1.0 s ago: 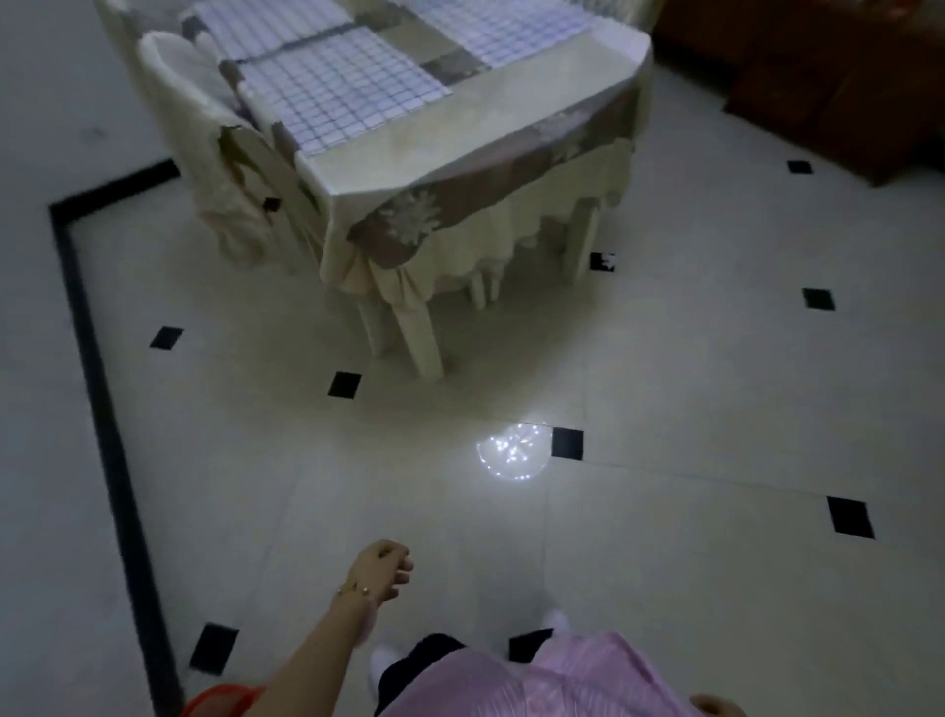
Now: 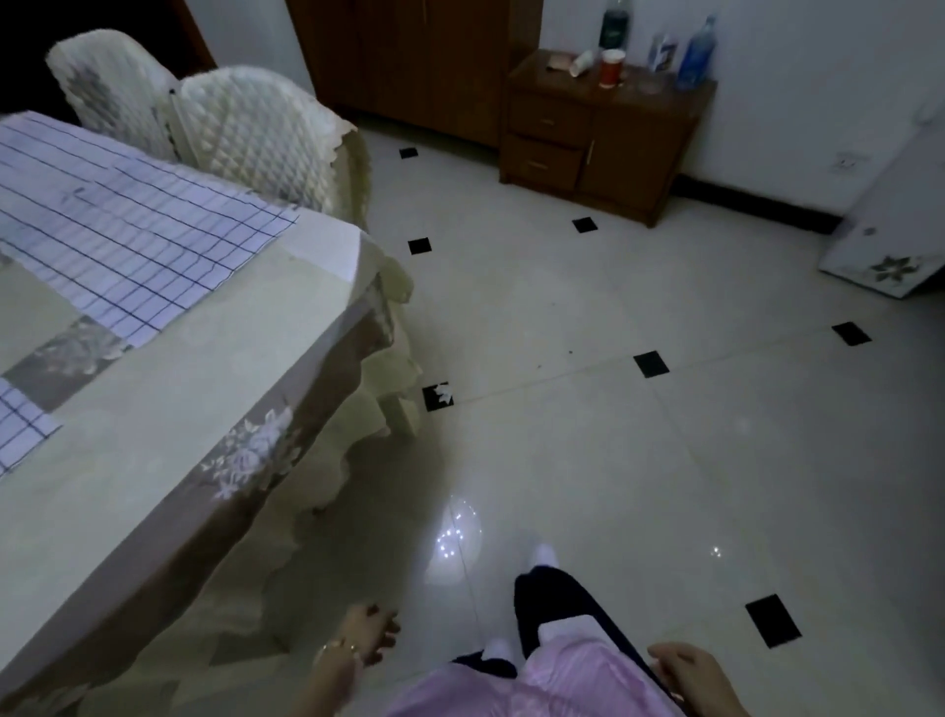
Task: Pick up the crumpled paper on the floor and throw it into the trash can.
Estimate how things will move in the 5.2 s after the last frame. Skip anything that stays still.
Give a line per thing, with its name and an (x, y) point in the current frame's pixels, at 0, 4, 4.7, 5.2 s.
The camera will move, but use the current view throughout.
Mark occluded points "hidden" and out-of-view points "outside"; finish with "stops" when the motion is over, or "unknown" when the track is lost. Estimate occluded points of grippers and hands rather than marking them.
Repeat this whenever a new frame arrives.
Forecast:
crumpled white paper: (443, 393) (710, 567) hidden hidden

